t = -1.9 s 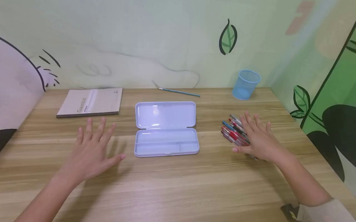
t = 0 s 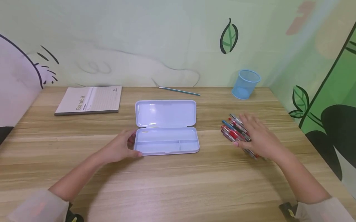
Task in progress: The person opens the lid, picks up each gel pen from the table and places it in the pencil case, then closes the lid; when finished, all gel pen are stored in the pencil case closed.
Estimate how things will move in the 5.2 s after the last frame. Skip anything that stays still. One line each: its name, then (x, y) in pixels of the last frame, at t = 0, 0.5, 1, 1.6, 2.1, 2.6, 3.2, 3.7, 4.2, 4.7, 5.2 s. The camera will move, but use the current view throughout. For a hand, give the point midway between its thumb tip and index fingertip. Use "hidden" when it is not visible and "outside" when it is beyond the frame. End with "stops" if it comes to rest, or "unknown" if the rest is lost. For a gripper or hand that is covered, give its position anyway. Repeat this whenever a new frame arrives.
purple-capped gel pen: (238, 144) (238, 144) (238, 144) (237, 144) (235, 140) (232, 134) (220, 128) (199, 127) (178, 128) (169, 131) (170, 137)
right hand: (231, 128) (234, 134) (230, 141) (229, 142) (228, 137) (224, 132) (213, 126) (195, 126) (177, 128) (169, 130) (168, 135)

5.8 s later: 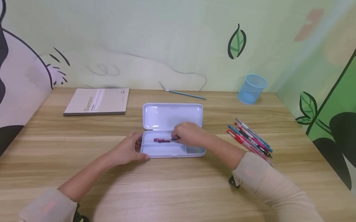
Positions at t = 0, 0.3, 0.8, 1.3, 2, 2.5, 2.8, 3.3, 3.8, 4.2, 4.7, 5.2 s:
red gel pen with clear cap: (249, 147) (249, 147) (249, 147) (249, 147) (249, 147) (249, 147) (248, 148) (246, 147) (244, 142) (238, 136) (226, 133) (208, 130)
right hand: (173, 139) (175, 136) (199, 122) (229, 124) (237, 137) (235, 141) (234, 141) (234, 142) (232, 137) (227, 133) (216, 128) (199, 127)

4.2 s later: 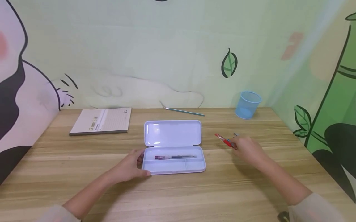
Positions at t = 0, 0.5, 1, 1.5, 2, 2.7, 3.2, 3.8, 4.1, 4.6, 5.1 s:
red gel pen with clear cap: (236, 148) (224, 146) (207, 143) (192, 145) (182, 148) (177, 152) stops
right hand: (226, 145) (214, 141) (198, 140) (185, 143) (177, 147) (173, 149) (173, 150) (173, 151) (176, 149) (197, 136) (225, 135)

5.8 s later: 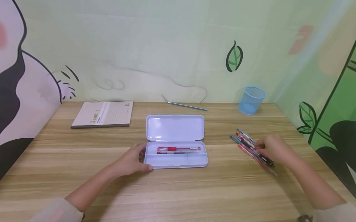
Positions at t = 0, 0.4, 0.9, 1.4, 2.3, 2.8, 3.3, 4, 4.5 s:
pink-capped gel pen: (256, 159) (257, 159) (255, 159) (255, 158) (246, 149) (236, 143) (221, 140) (193, 141) (184, 141)
right hand: (247, 147) (246, 154) (244, 155) (244, 155) (236, 145) (226, 140) (213, 137) (186, 139) (180, 140)

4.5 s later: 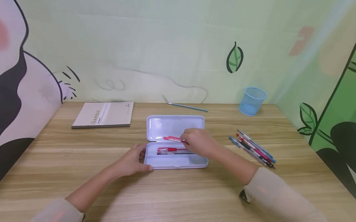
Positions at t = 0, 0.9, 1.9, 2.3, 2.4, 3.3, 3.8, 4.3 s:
pink-capped gel pen: (185, 141) (180, 146) stops
right hand: (180, 140) (176, 144) (177, 144) (178, 143) (179, 142) (221, 128) (236, 134) (237, 145)

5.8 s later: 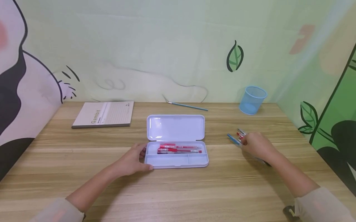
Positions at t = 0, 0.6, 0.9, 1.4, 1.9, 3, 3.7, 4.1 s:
blue-capped gel pen: (245, 147) (239, 143) (234, 139) (221, 134) (203, 133) (178, 148) (177, 151) (177, 151)
right hand: (235, 143) (229, 138) (225, 135) (213, 131) (196, 130) (174, 143) (172, 148) (173, 148)

